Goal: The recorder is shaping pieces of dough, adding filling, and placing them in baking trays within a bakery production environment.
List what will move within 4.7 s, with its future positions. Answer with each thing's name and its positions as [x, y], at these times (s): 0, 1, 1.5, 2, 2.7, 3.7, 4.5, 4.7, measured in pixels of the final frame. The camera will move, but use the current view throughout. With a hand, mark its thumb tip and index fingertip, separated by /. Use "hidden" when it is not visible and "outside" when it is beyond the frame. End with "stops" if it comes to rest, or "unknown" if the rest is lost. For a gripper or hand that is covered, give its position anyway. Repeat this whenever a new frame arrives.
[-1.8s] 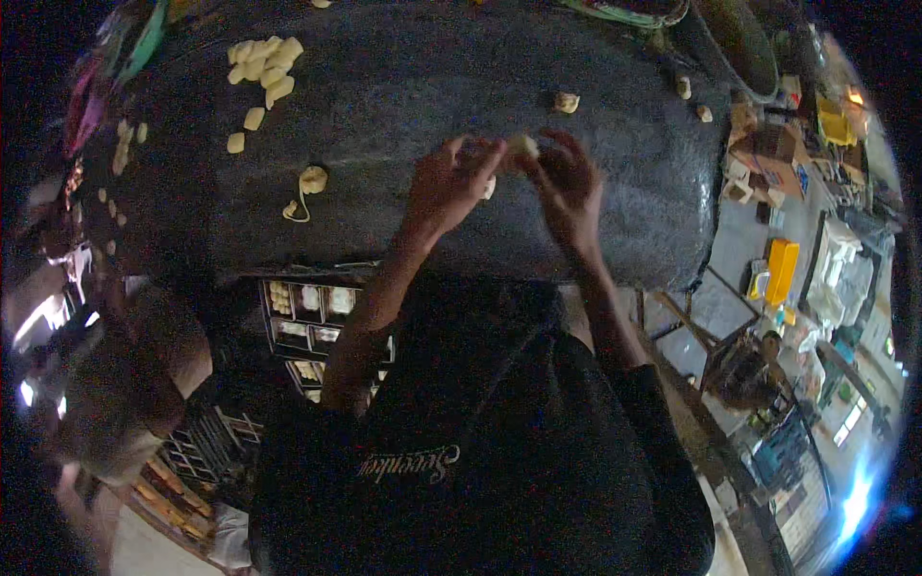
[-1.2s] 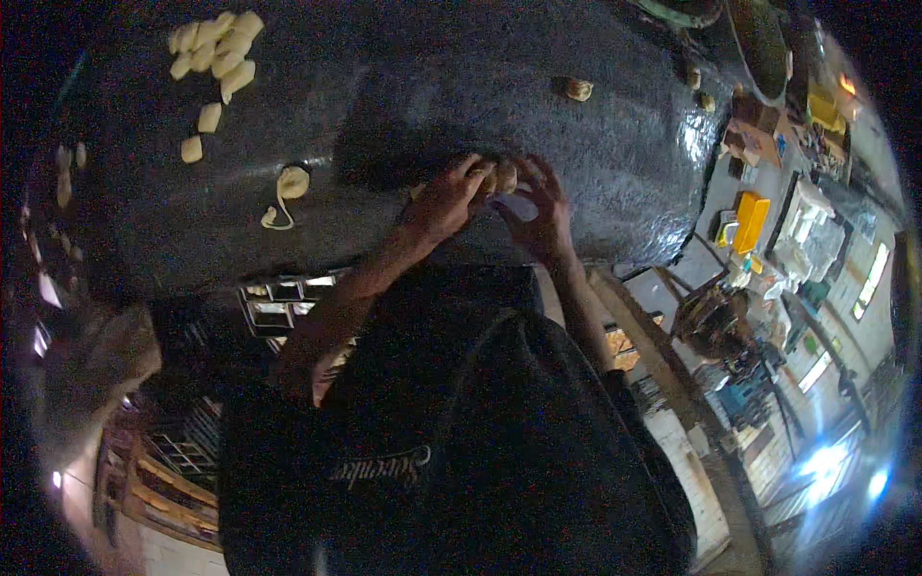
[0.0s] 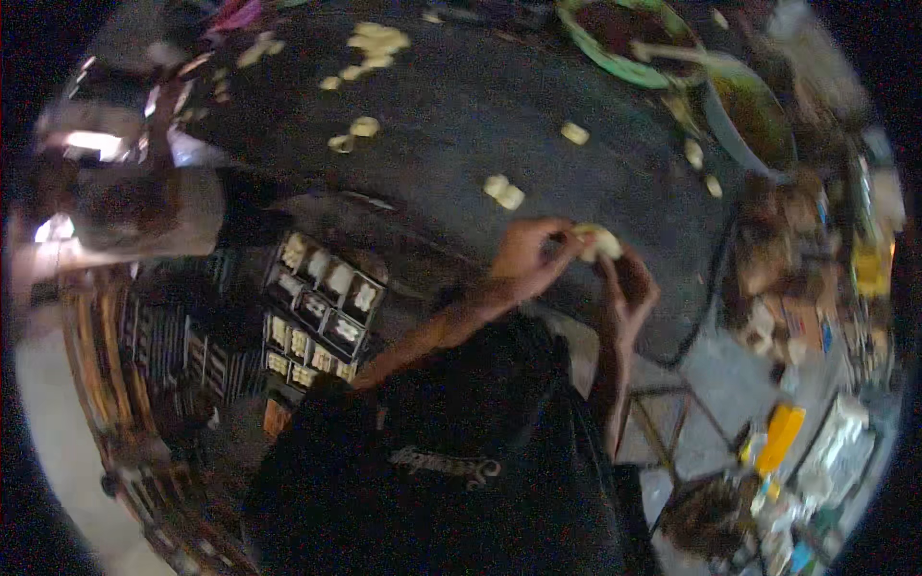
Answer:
dough piece with yellow filling: [599, 242] [646, 105] [740, 141] [764, 150] [518, 176] [502, 98] [485, 185] [499, 223]
left hand: [583, 243]/[580, 235] [609, 72]/[608, 49] [530, 107]/[530, 102] [626, 150]/[630, 140] [477, 194]/[490, 199] [508, 106]/[514, 111] [468, 179]/[518, 171] [495, 219]/[535, 203]
right hand: [607, 257]/[607, 240] [676, 112]/[648, 90] [742, 143]/[747, 138] [791, 195]/[777, 174] [513, 208]/[516, 179] [523, 118]/[525, 108] [496, 223]/[485, 193] [523, 229]/[539, 209]

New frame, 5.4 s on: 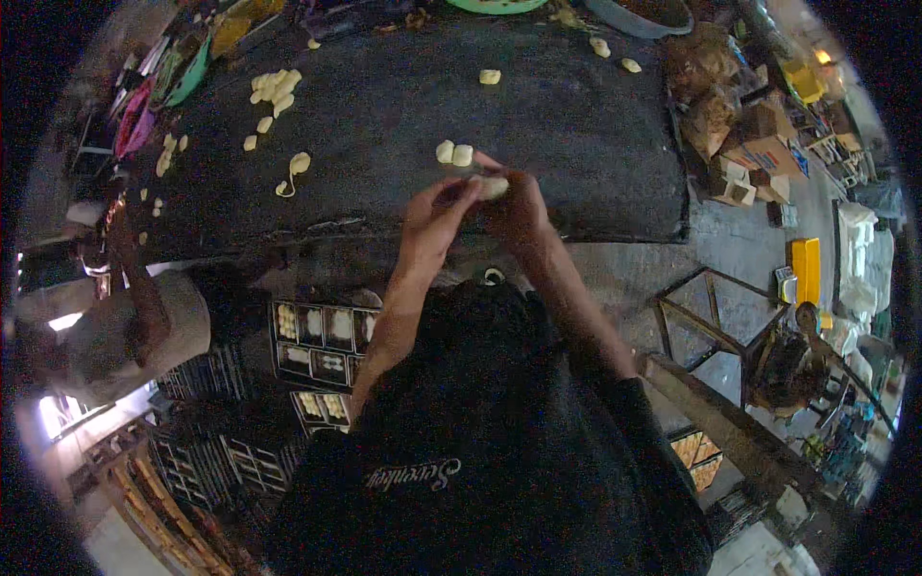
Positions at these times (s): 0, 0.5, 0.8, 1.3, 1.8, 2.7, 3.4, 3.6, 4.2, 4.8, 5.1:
dough piece with yellow filling: [491, 187] [487, 161] [477, 159] stops
dough piece with dark filling: [282, 105] [282, 105] [282, 105] [280, 104] [366, 167] [434, 144] [368, 5] outside [387, 70] [518, 119] [464, 101]
left hand: [480, 187]/[480, 179] [424, 145]/[417, 142] [295, 148]/[299, 147] [265, 182]/[267, 173] [339, 127]/[353, 129] [458, 136]/[443, 104] [285, 104]/[282, 94] [285, 101]/[286, 93] [364, 88]/[375, 81] [471, 149]/[486, 145] [436, 132]/[451, 134]
right hand: [497, 169]/[474, 156] [495, 159]/[503, 154] [532, 164]/[538, 150] [288, 115]/[285, 105] [383, 163]/[383, 158] [460, 125]/[432, 114] [366, 6]/[380, 2] outside [428, 56]/[409, 77] [542, 117]/[538, 89] [486, 97]/[465, 62]

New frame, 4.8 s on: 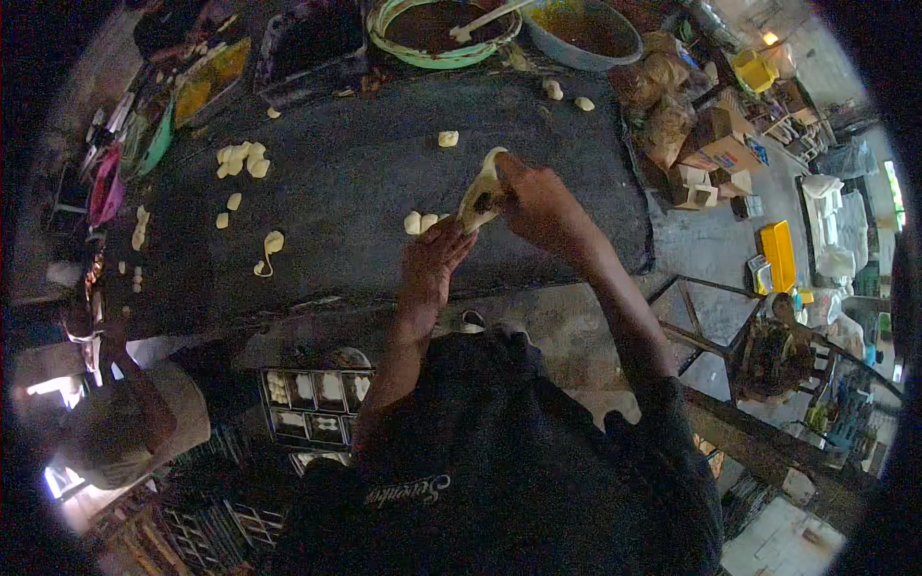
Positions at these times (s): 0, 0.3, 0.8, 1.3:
dough piece with dark filling: [483, 196] [425, 178] [352, 171] [363, 175]
left hand: [440, 229]/[454, 219] [405, 212]/[419, 209] [351, 196]/[365, 198] [363, 200]/[370, 204]
right hand: [505, 192]/[499, 163] [450, 174]/[427, 138] [386, 161]/[356, 148] [388, 162]/[389, 156]

